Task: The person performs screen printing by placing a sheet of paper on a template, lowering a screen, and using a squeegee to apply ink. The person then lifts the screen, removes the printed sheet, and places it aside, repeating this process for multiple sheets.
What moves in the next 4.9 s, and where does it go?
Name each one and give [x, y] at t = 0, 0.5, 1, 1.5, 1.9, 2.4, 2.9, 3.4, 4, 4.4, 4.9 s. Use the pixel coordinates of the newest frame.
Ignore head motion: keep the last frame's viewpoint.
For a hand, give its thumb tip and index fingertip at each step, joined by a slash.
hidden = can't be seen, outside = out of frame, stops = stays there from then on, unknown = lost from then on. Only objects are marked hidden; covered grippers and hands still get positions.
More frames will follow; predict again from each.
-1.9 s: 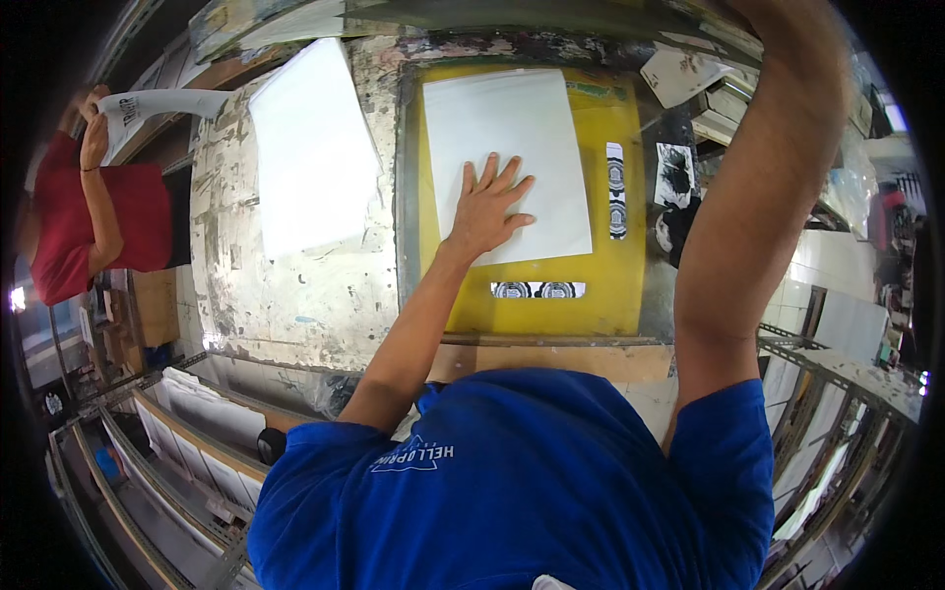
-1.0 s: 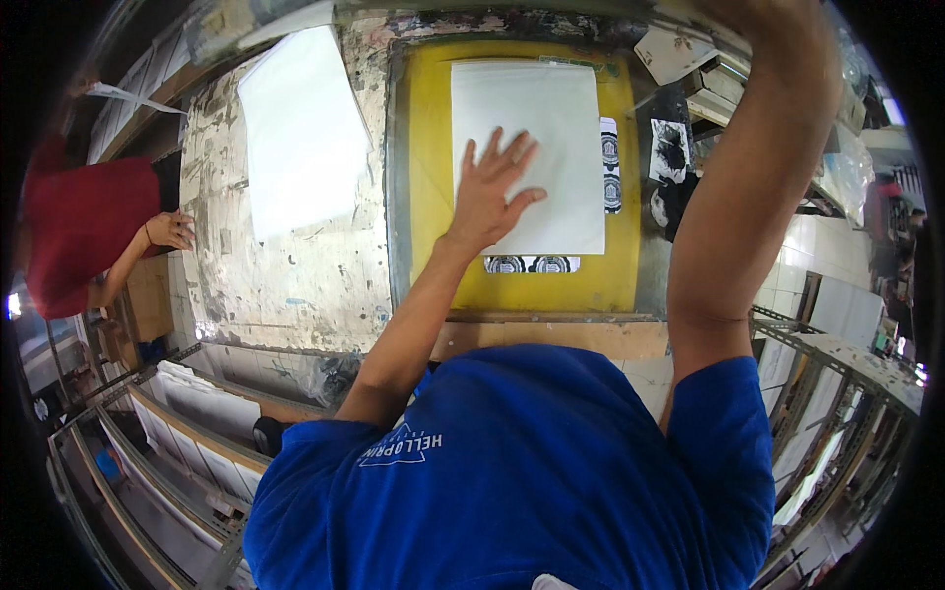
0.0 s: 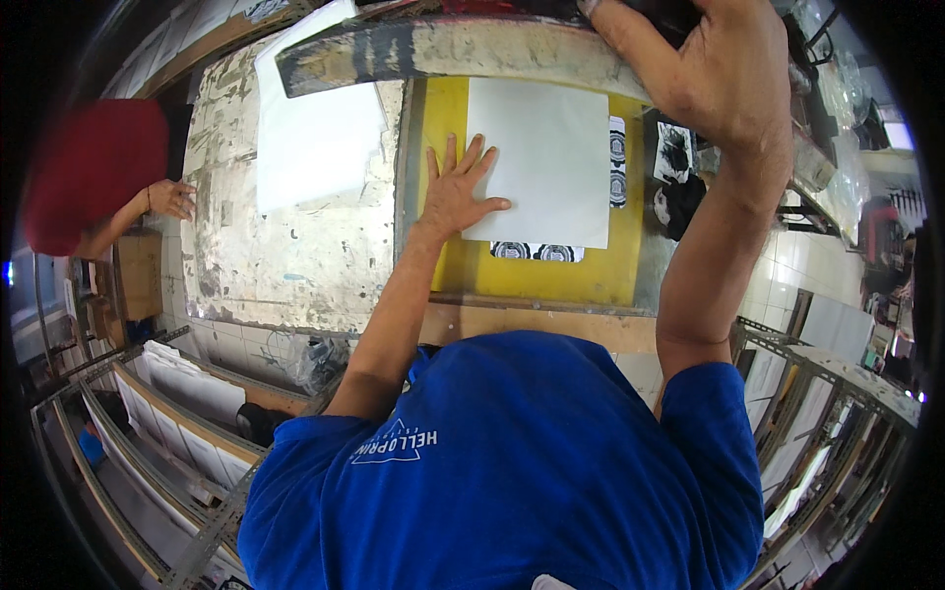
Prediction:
red-framed printing screen: [502, 37] [526, 86] [535, 132] [528, 136] [526, 136] [538, 141] [557, 81] outside outside outside outside
ink-stained red squeegee: [591, 7] [546, 84] [545, 227] [548, 99] [540, 26] [558, 44] [572, 115] outside outside outside outside
white paper sheet: [539, 162] [539, 162] [539, 162] [539, 162] [539, 162] [539, 162] [539, 162] [535, 157] [491, 135] [347, 180] [273, 212]
left hand: [507, 209]/[492, 150] [448, 210]/[385, 139] [456, 272]/[414, 228] [455, 281]/[417, 237] [458, 282]/[417, 239] [453, 281]/[409, 243] [377, 185]/[315, 155] [461, 67]/[455, 51] [363, 94]/[362, 94] [245, 233]/[246, 233] [350, 122]/[340, 118]
right hand: [609, 12]/outside [596, 129]/[583, 43] [538, 235]/[516, 190] [542, 112]/[525, 67] [537, 33]/[522, 1] [557, 47]/[552, 7] [601, 147]/[553, 55] outside outside unknown

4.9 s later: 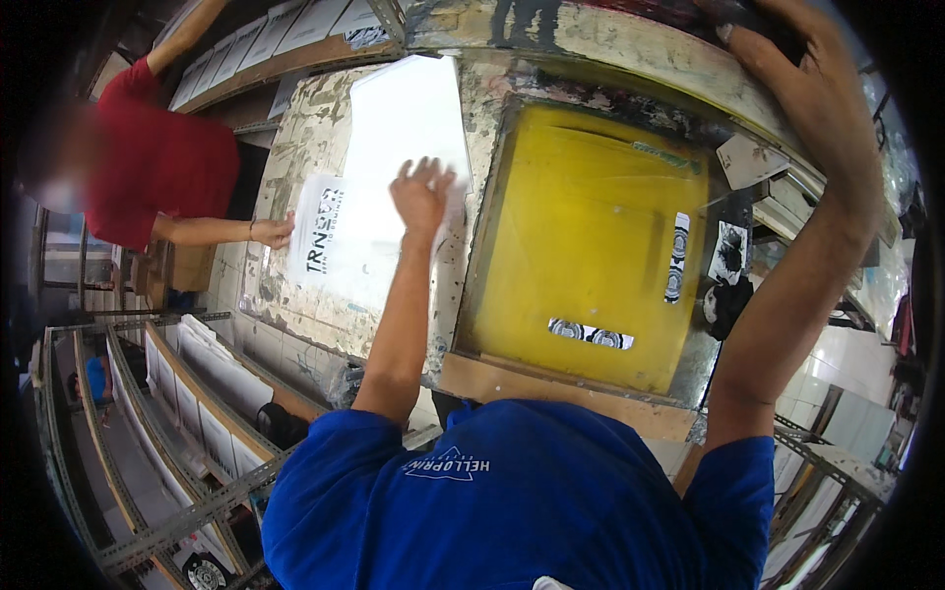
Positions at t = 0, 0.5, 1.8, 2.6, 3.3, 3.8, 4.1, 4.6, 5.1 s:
red-framed printing screen: [613, 44] [614, 48] [685, 109] [640, 189] [613, 219] [607, 219] [601, 221] [613, 215] [625, 178]
ink-stained red squeegee: [709, 15] [697, 10] hidden [661, 172] [609, 289] [628, 152] [630, 114] [629, 223] [655, 224]
white paper sheet: [408, 136] [407, 145] [609, 236] [622, 292] stops
left hand: [441, 173]/[432, 166] [458, 169]/[449, 164] [617, 292]/[627, 246] [528, 269]/[456, 176] [511, 339]/[484, 293] [510, 345]/[483, 299] [513, 345]/[481, 298] [511, 342]/[475, 296] [495, 244]/[410, 198]
right hand: [735, 45]/outside [730, 43]/outside [747, 42]/outside [692, 214]/[691, 134] [600, 300]/[590, 256] [620, 158]/[608, 115] [623, 122]/[608, 88] [623, 228]/[601, 196] [656, 281]/[670, 193]

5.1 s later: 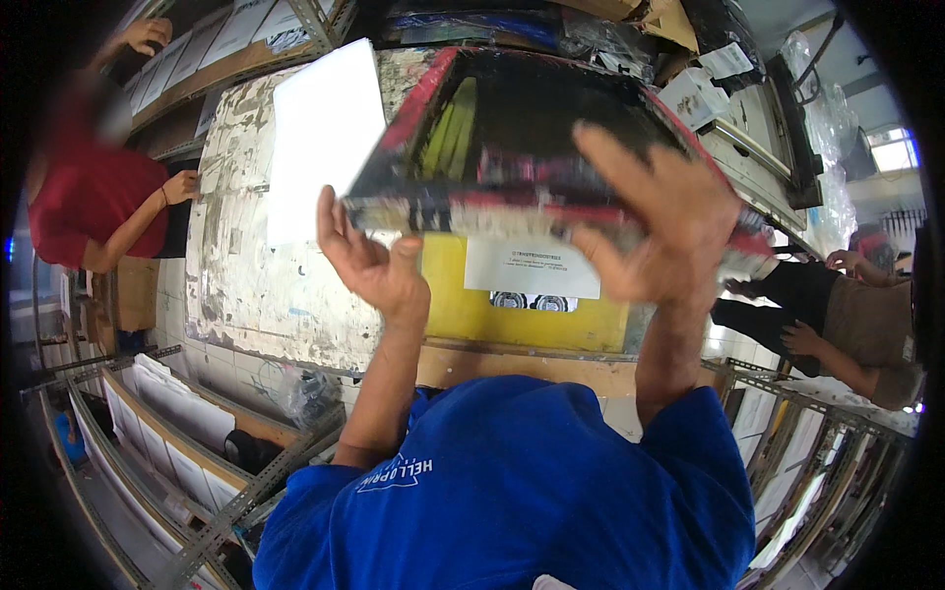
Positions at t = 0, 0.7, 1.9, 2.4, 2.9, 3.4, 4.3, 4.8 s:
red-framed printing screen: [539, 133] [575, 6] outside outside [529, 6] [585, 45] [546, 124] [538, 185]
ink-stained red squeegee: [576, 171] hidden outside outside outside [637, 31] [587, 98] [550, 282]
white paper sheet: [532, 265] [539, 201] [294, 222] [225, 205] [225, 205] [225, 205] hidden hidden
white paper sheet: [322, 140] [322, 140] [322, 140] [326, 140] [459, 186] [539, 194] [547, 228] [547, 228]
left hand: [417, 220]/[329, 189] [481, 119]/[476, 116] [254, 216]/[239, 217] [373, 156]/[369, 156] [488, 235]/[485, 202] [554, 257]/[564, 220] [454, 228]/[365, 161] [458, 320]/[414, 273]
right hand: [587, 229]/[586, 137] [619, 15]/outside outside outside outside [597, 2]/outside [622, 152]/[609, 77] [533, 287]/[517, 245]

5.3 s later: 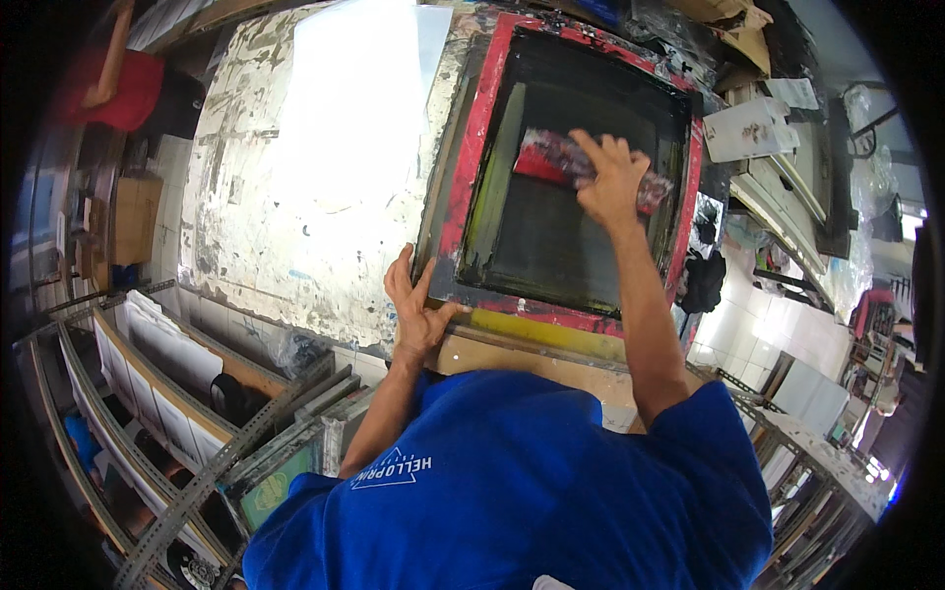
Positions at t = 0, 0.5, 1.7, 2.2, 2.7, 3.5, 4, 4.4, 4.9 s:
red-framed printing screen: [576, 174] [571, 179] [635, 117] [751, 80] [727, 61] [596, 173] [577, 168] [570, 177] [571, 173]
ink-stained red squeegee: [594, 171] [612, 68] [743, 130] hidden hidden [618, 266] [589, 184] [595, 119] [606, 57]
white paper sheet: [621, 277] [621, 277] [621, 277] [574, 195] [580, 197] hidden hidden hidden hidden
left hand: [466, 308]/[436, 260] [468, 310]/[435, 261] [452, 115]/[398, 80] [528, 94]/[522, 82] [533, 89]/[530, 85] [473, 303]/[414, 230] [469, 305]/[435, 257] stops
right hand: [586, 181]/[575, 133] [598, 73]/[588, 35] [750, 199]/[782, 97] unknown

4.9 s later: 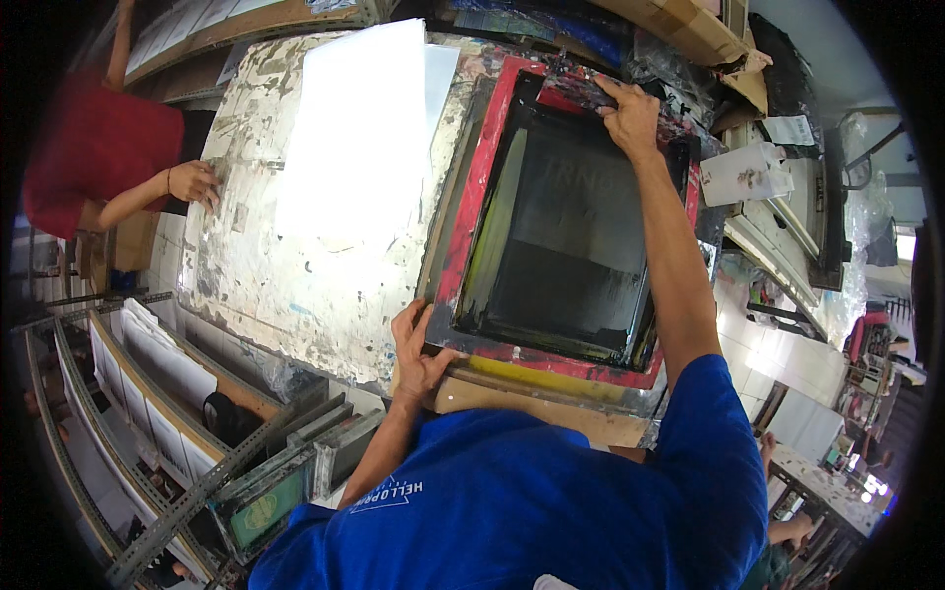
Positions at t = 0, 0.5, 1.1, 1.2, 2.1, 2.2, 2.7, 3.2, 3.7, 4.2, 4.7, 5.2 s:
red-framed printing screen: [569, 221] [570, 230] [632, 238] [630, 204] [738, 147] [710, 102] [791, 185] [693, 100] [661, 58] [671, 96] [718, 163] [732, 193]
ink-stained red squeegee: [608, 103] [625, 158] [667, 245] [719, 195] [756, 58] [737, 20] [799, 123] [750, 52] [791, 59] hidden hidden hidden
white paper sheet: hidden hidden [592, 364] [592, 364] [566, 229] [536, 208] [340, 191] [286, 194] [286, 194] [286, 194] [286, 194] hidden
white paper sheet: [354, 133] [354, 133] [354, 133] [354, 133] [354, 133] [354, 133] [354, 133] [354, 133] [354, 130] [503, 198] [582, 236] [578, 245]
left hand: [461, 351]/[433, 306] [465, 354]/[427, 306] [433, 246]/[333, 190] [417, 185]/[376, 144] [475, 114]/[472, 110] [408, 118]/[408, 115] [240, 201]/[242, 209] [364, 206]/[337, 189] [409, 180]/[400, 166] [507, 261]/[508, 221] [563, 305]/[579, 265] [562, 319]/[579, 278]
right hand: [602, 112]/[595, 76] [633, 163]/[645, 115] [695, 310]/[713, 221] [756, 256]/[772, 160] [765, 139]/[742, 18] [785, 109]/[771, 15] [748, 112]/[739, 45] [790, 111]/[777, 35] [813, 114]/[797, 36] [818, 116]/[810, 49] [827, 98]/[797, 57] [846, 158]/[807, 97]

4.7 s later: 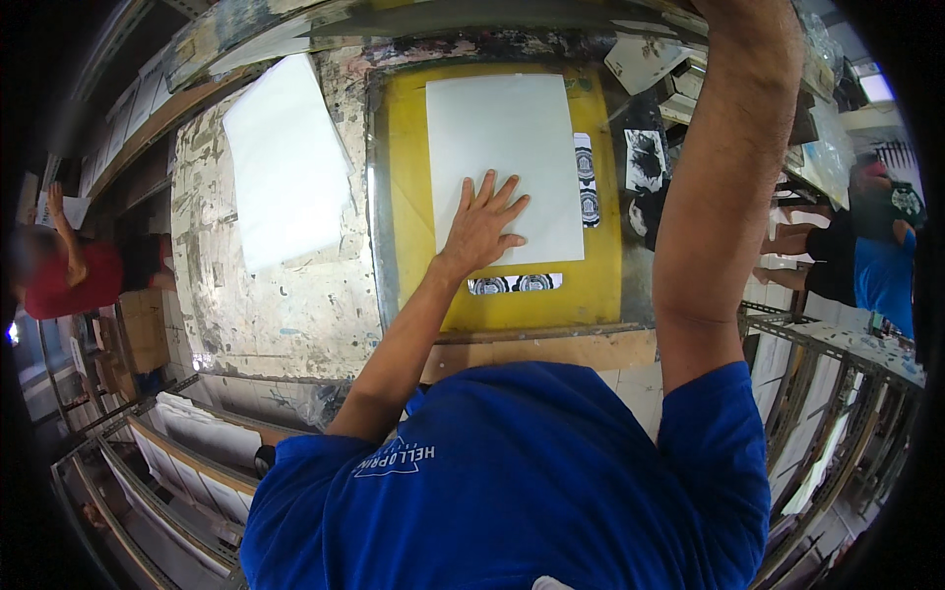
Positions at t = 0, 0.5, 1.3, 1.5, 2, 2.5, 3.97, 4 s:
red-framed printing screen: [472, 15] [472, 25] [464, 131] [487, 160] [499, 160] [495, 169] [478, 111] [475, 100]
ink-stained red squeegee: hidden hidden [492, 100] [515, 239] [517, 236] [504, 94] [495, 71] [490, 52]
white paper sheet: [505, 168] [506, 178] [498, 226] stops
left hand: [523, 243]/[525, 199] [527, 255]/[529, 210] [414, 264]/[343, 191] [419, 293]/[373, 257] [438, 313]/[396, 279] [443, 319]/[398, 284] [340, 182]/[271, 171] [341, 163]/[279, 149]
right hand: outside outside [554, 129]/[505, 44] [524, 249]/[491, 200] [511, 252]/[484, 209] [497, 104]/[473, 65] [535, 154]/[502, 34] [538, 121]/[502, 2]

